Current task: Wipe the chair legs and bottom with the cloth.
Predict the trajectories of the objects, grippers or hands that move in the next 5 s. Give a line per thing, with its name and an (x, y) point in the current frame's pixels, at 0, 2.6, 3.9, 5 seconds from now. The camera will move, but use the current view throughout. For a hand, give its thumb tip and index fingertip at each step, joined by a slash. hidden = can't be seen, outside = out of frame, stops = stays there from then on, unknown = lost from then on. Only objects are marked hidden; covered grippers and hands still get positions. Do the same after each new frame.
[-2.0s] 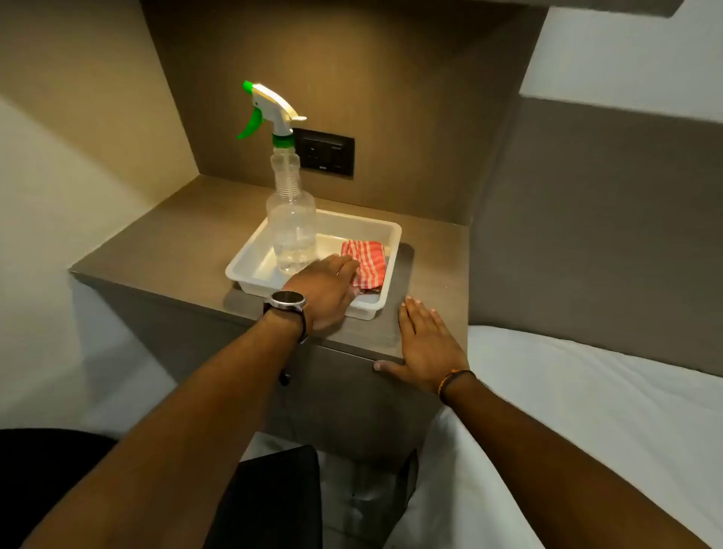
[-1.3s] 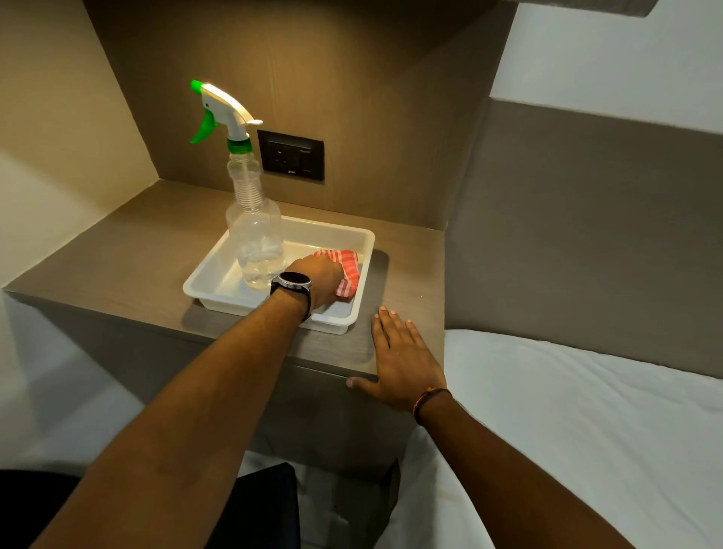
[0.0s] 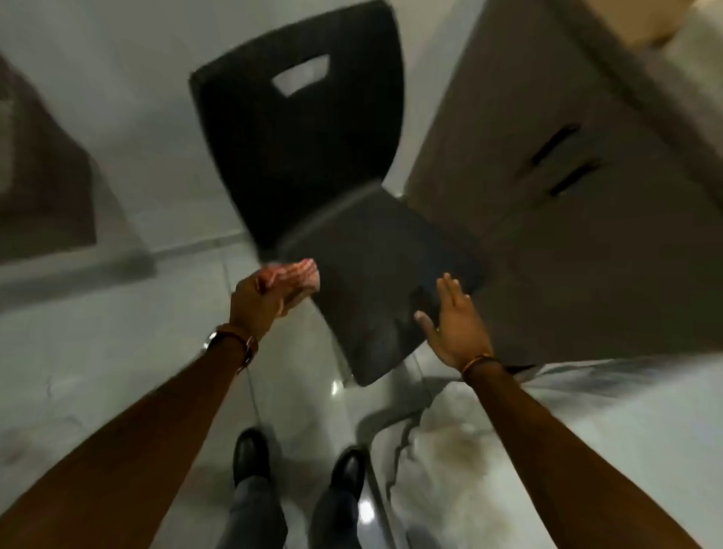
red and white checked cloth: (294, 276) (345, 374) (351, 380) (274, 330)
left hand: (307, 276)/(306, 268) (346, 384)/(340, 366) (353, 383)/(349, 368) (271, 333)/(275, 322)
right hand: (418, 311)/(442, 278) (337, 333)/(341, 303) (335, 334)/(341, 303) (301, 290)/(311, 257)

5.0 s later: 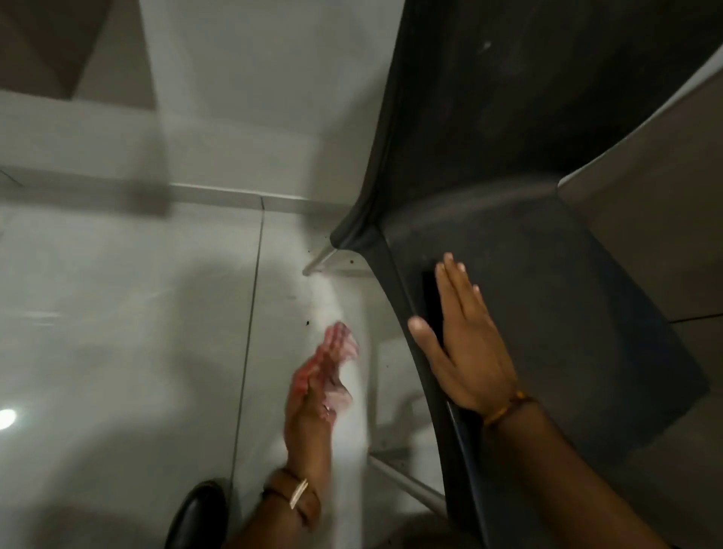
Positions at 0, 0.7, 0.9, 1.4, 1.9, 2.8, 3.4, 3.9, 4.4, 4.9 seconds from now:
red and white checked cloth: (330, 364) (342, 220) (329, 239) (330, 239) (317, 248) (310, 249) (341, 213) (309, 251) (323, 218) (310, 249)
left hand: (322, 369)/(333, 350) (339, 238)/(339, 215) (328, 249)/(335, 223) (333, 247)/(336, 229) (313, 252)/(333, 246) (311, 252)/(325, 246) (325, 229)/(345, 221) (308, 252)/(325, 251) (325, 237)/(339, 221) (312, 247)/(324, 242)
right hand: (414, 317)/(443, 263) (366, 246)/(418, 205) (363, 243)/(413, 200) (362, 247)/(418, 205) (357, 242)/(417, 203) (359, 244)/(416, 202) (357, 244)/(417, 205) (356, 245)/(411, 198) stops

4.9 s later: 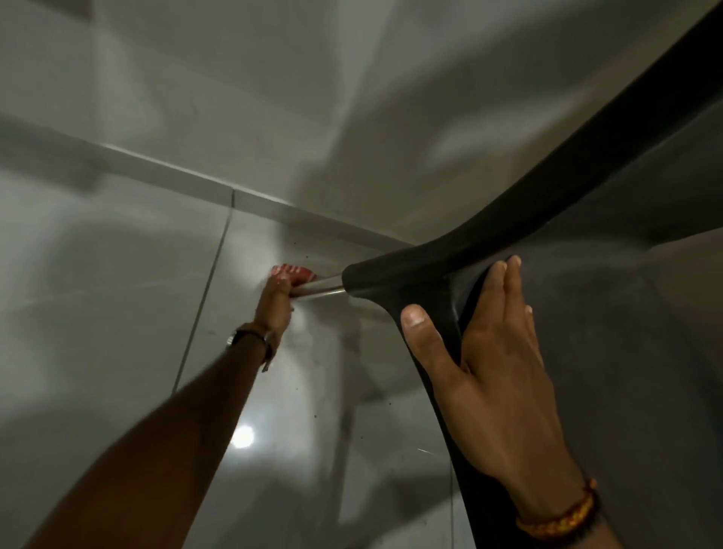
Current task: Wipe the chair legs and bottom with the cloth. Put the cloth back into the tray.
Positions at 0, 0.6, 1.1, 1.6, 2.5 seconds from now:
red and white checked cloth: (293, 275) (330, 257) (319, 369) hidden hidden
left hand: (295, 272)/(315, 270) (313, 266)/(341, 272) (250, 344)/(315, 340) unknown
right hand: (417, 315)/(498, 242) (416, 309)/(506, 253) (513, 336)/(539, 291) unknown

